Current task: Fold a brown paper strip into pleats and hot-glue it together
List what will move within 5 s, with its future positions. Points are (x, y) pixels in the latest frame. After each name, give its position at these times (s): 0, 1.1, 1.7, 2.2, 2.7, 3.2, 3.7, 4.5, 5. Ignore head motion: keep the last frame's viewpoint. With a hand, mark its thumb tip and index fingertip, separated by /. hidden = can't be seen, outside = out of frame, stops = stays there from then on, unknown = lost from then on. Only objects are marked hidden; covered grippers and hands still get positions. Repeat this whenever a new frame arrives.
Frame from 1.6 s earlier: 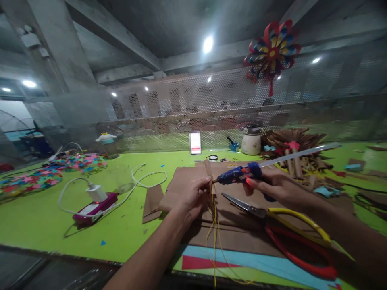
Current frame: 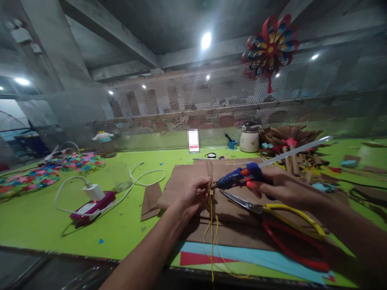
right hand: (251, 186)/(261, 196) (249, 182)/(257, 192) (249, 180)/(258, 193) (249, 182)/(257, 197) (251, 186)/(253, 200) (249, 179)/(255, 194) (255, 190)/(249, 187) (253, 186)/(254, 194) (251, 179)/(252, 193)

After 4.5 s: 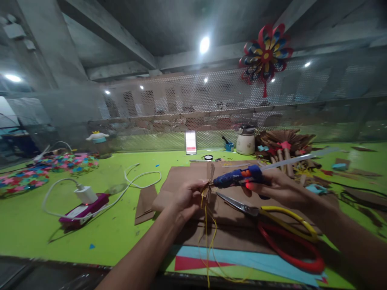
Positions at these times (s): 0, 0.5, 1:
blue hot glue gun: (241, 176) (239, 172) (237, 186)
right hand: (249, 188)/(250, 197) (247, 181)/(248, 196) (247, 193)/(248, 207)

